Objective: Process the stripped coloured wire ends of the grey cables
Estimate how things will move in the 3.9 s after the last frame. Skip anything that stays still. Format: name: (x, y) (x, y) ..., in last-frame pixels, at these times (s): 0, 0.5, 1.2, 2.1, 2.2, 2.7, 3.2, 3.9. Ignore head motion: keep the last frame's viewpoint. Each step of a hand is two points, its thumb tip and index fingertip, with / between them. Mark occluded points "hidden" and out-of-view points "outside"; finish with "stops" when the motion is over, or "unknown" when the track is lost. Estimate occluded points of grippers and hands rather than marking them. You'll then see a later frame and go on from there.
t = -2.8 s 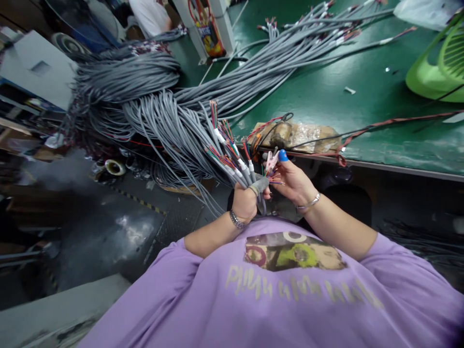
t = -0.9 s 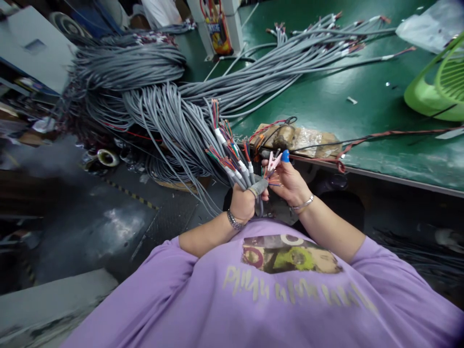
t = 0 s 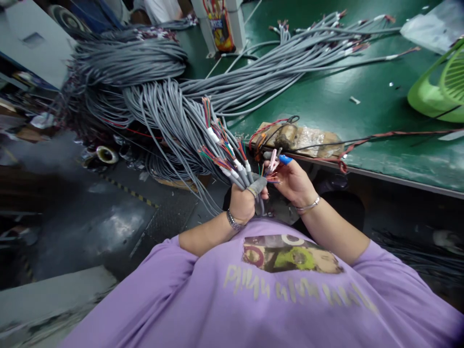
right hand: (279, 151)/(272, 157) (283, 144)/(272, 157) (281, 144)/(271, 154) (288, 145)/(270, 157) (279, 149)/(268, 157) (285, 144)/(269, 155) (282, 142)/(266, 153) (288, 142)/(271, 155)

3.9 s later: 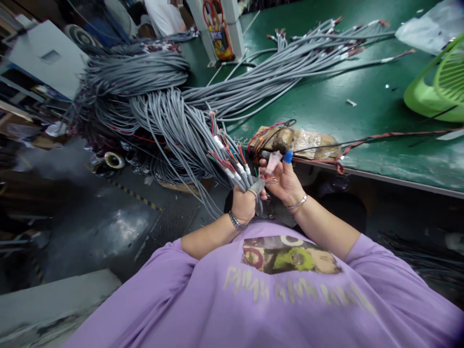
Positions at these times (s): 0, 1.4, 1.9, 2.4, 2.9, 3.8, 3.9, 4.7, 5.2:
bunch of grey cables with stripped coloured wire ends: (242, 177) (238, 185) (243, 183) (241, 180) (242, 184) (243, 186) (241, 182) (250, 173) (243, 180)
left hand: (264, 179)/(259, 186) (262, 188)/(258, 194) (265, 189)/(261, 195) (264, 188)/(260, 195) (265, 191)/(261, 198) (267, 193)/(260, 200) (265, 190)/(258, 195) (274, 185)/(265, 189) (267, 189)/(259, 195)
right hand: (285, 145)/(269, 158) (278, 164)/(278, 168) (265, 186)/(267, 185) (263, 182)/(267, 183) (258, 184)/(262, 186) (267, 176)/(270, 180) (275, 165)/(271, 173) (281, 147)/(262, 163) (286, 156)/(268, 174)

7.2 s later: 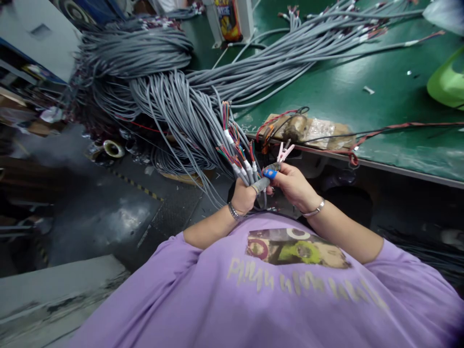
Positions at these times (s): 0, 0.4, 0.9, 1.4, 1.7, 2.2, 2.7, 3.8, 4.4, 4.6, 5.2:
bunch of grey cables with stripped coloured wire ends: (246, 171) (245, 171) (250, 172) (248, 164) (256, 159) (258, 162) (251, 164) (259, 172) (255, 170) (252, 170) (247, 169)
left hand: (270, 178)/(266, 182) (269, 177)/(265, 182) (274, 184)/(268, 188) (276, 170)/(269, 177) (284, 168)/(273, 173) (285, 171)/(276, 177) (279, 168)/(273, 178) (284, 183)/(276, 188) (278, 179)/(274, 187) (276, 179)/(273, 186) (271, 174)/(268, 180)
right hand: (264, 171)/(268, 175) (268, 170)/(274, 174) (260, 176)/(264, 165) (298, 140)/(280, 155) (297, 133)/(278, 151) (298, 134)/(277, 150) (292, 138)/(279, 151) (277, 174)/(277, 176) (273, 174)/(278, 174) stops

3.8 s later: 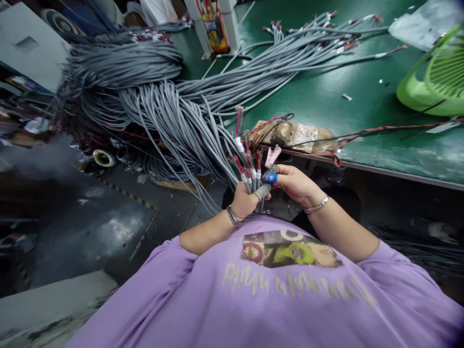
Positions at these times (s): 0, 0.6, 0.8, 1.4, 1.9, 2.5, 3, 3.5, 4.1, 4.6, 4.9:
bunch of grey cables with stripped coloured wire ends: (250, 177) (246, 175) (243, 175) (238, 174) (238, 172) (247, 169) (241, 173) stops
left hand: (274, 186)/(268, 192) (268, 183)/(265, 190) (267, 183)/(264, 190) (261, 178)/(259, 184) (263, 173)/(257, 180) (269, 175)/(266, 182) (266, 177)/(262, 183) (268, 171)/(265, 179) (266, 174)/(262, 181) (264, 168)/(259, 175) (264, 171)/(260, 179)
right hand: (266, 179)/(268, 180) (263, 178)/(268, 178) (262, 178)/(265, 179) (261, 176)/(268, 180) (283, 155)/(277, 167) (279, 135)/(271, 153) (282, 138)/(268, 156) (281, 141)/(266, 159) (287, 139)/(269, 156) (282, 140)/(270, 155) (283, 141)/(268, 158)

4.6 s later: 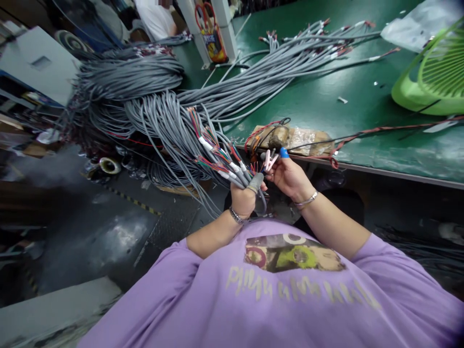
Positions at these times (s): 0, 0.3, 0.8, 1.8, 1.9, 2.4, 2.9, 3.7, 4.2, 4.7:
bunch of grey cables with stripped coloured wire ends: (239, 175) (241, 175) (243, 177) (239, 181) (240, 182) (239, 183) (238, 188) (243, 182) (240, 188) (239, 186)
left hand: (262, 172)/(258, 179) (262, 175)/(259, 183) (265, 176)/(261, 186) (260, 180)/(258, 187) (261, 181)/(259, 188) (262, 184)/(261, 183) (263, 189)/(263, 184) (266, 183)/(265, 178) (265, 189)/(264, 185) (265, 189)/(261, 178)
right hand: (279, 144)/(268, 159) (280, 145)/(266, 162) (275, 142)/(266, 158) (271, 176)/(266, 179) (266, 178)/(264, 180) (266, 175)/(268, 177) (272, 161)/(267, 169) (282, 144)/(266, 162) (271, 183)/(270, 182) (270, 177)/(273, 180)

